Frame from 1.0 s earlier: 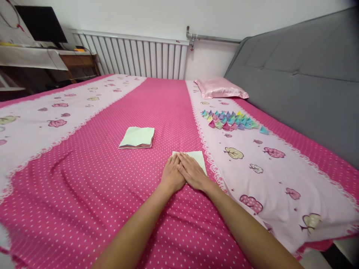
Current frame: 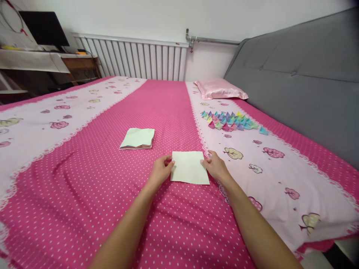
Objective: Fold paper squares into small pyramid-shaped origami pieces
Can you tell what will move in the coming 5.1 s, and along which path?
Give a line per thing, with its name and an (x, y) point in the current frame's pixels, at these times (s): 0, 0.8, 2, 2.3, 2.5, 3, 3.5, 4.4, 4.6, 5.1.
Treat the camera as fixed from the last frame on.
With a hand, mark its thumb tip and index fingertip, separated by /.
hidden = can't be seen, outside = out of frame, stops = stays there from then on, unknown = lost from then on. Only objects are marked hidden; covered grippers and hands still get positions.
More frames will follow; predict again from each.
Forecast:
pale green paper square: (189, 167) (185, 167) (185, 153) (187, 157) (187, 158) (186, 154) (190, 162) (185, 161) (177, 162) (181, 165)
left hand: (174, 161)/(173, 155) (182, 166)/(182, 160) (177, 158)/(177, 156) (177, 159)/(179, 157) (181, 163)/(184, 161) (178, 159)/(179, 156) (176, 155)/(177, 153) (175, 152)/(185, 158) (174, 154)/(178, 156) (178, 157)/(183, 159)
right hand: (203, 160)/(207, 149) (195, 161)/(190, 155) (196, 157)/(195, 154) (195, 159)/(194, 154) (190, 163)/(189, 161) (198, 155)/(197, 155) (206, 150)/(206, 151) (195, 163)/(187, 160) (189, 169)/(178, 169) (187, 166)/(184, 164)

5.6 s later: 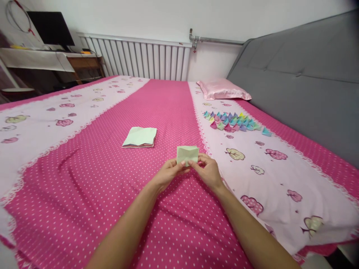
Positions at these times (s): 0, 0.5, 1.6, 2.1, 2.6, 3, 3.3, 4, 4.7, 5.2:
pale green paper square: (188, 155) (193, 170) (193, 167) (194, 167) (195, 167) (192, 159) (189, 156) (186, 157) (178, 157) (178, 155)
left hand: (189, 163)/(193, 160) (193, 173)/(194, 177) (199, 173)/(197, 174) (200, 180)/(199, 174) (200, 181)/(198, 177) (195, 171)/(192, 170) (189, 167)/(186, 169) (190, 167)/(189, 162) (176, 154)/(181, 152) (177, 154)/(183, 152)
right hand: (190, 161)/(189, 163) (191, 162)/(191, 156) (199, 155)/(198, 159) (201, 154)/(199, 159) (204, 152)/(200, 160) (204, 152)/(203, 142) (193, 160)/(198, 143) (193, 161)/(191, 159) (193, 167)/(185, 163) (188, 166)/(186, 161)

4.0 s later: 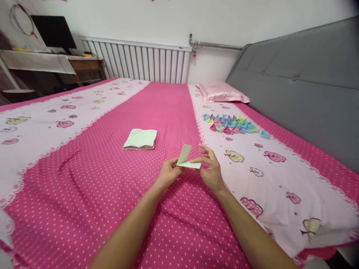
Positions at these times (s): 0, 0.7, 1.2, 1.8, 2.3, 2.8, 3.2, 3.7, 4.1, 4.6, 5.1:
pale green paper square: (186, 159) (179, 159) (179, 157) (181, 155) (182, 154) (182, 154) (183, 157) (180, 155) (179, 152) stops
left hand: (190, 169)/(189, 164) (177, 156)/(181, 154) (178, 156)/(183, 154) (189, 167)/(190, 159) (188, 163)/(190, 161) (185, 162)/(186, 163) (188, 166)/(187, 166) (186, 163)/(184, 161) (181, 160)/(180, 156) (180, 160)/(179, 156) (179, 159)/(177, 157)
right hand: (193, 163)/(191, 161) (193, 169)/(185, 165) (188, 168)/(186, 163) (191, 162)/(192, 165) (191, 162)/(198, 160) (190, 164)/(190, 160) (187, 167)/(188, 162) (192, 163)/(194, 156) (196, 158)/(196, 153) (190, 165)/(191, 157) (190, 166)/(190, 161)

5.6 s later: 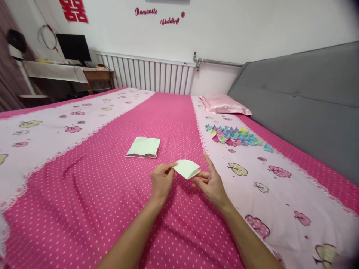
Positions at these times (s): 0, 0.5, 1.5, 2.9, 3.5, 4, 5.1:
pale green paper square: (187, 168) (194, 169) (187, 166) (187, 163) (195, 175) (197, 172) (192, 174)
left hand: (173, 168)/(176, 163) (185, 175)/(188, 166) (185, 177)/(190, 166) (187, 170)/(184, 160) (194, 179)/(189, 161) (190, 173)/(187, 179) (188, 170)/(191, 174)
right hand: (194, 177)/(205, 155) (195, 179)/(190, 172) (197, 175)/(194, 176) (199, 170)/(205, 168) (194, 177)/(192, 175) (198, 171)/(196, 175) (202, 168)/(195, 174)

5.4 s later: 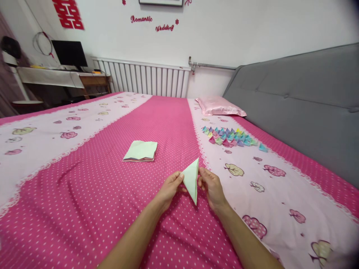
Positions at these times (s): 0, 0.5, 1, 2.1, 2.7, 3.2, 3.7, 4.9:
pale green paper square: (191, 179) (191, 184) (191, 183) (190, 179) (194, 182) (193, 185) (188, 186) (186, 187)
left hand: (186, 174)/(189, 180) (188, 176)/(190, 182) (188, 177)/(190, 182) (186, 174)/(189, 178) (190, 176)/(192, 178) (195, 185)/(195, 172) (187, 182)/(190, 172) (185, 192)/(184, 178)
right hand: (200, 169)/(196, 176) (202, 167)/(198, 176) (199, 171)/(196, 173) (193, 177)/(189, 170) (189, 181)/(189, 172) (193, 182)/(188, 173) (192, 180)/(187, 176) (184, 195)/(186, 178)

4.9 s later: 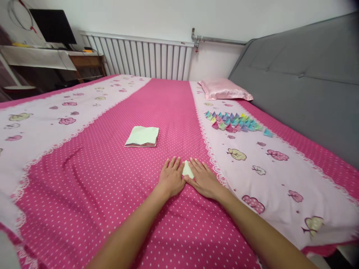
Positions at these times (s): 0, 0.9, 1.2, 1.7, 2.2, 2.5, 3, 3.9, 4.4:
left hand: (187, 175)/(185, 162) (185, 173)/(183, 172) (185, 171)/(183, 171) (189, 172)/(183, 169) (183, 166)/(182, 168) (181, 165)/(181, 167) (185, 166)/(187, 167) (180, 168)/(186, 165) (178, 168)/(186, 161)
right hand: (185, 177)/(188, 162) (202, 172)/(190, 166) (199, 173)/(192, 163) (196, 167)/(193, 164) (196, 166)/(195, 166) (196, 164)/(198, 168) (194, 164)/(192, 162) (203, 167)/(192, 162) (199, 166)/(190, 161)

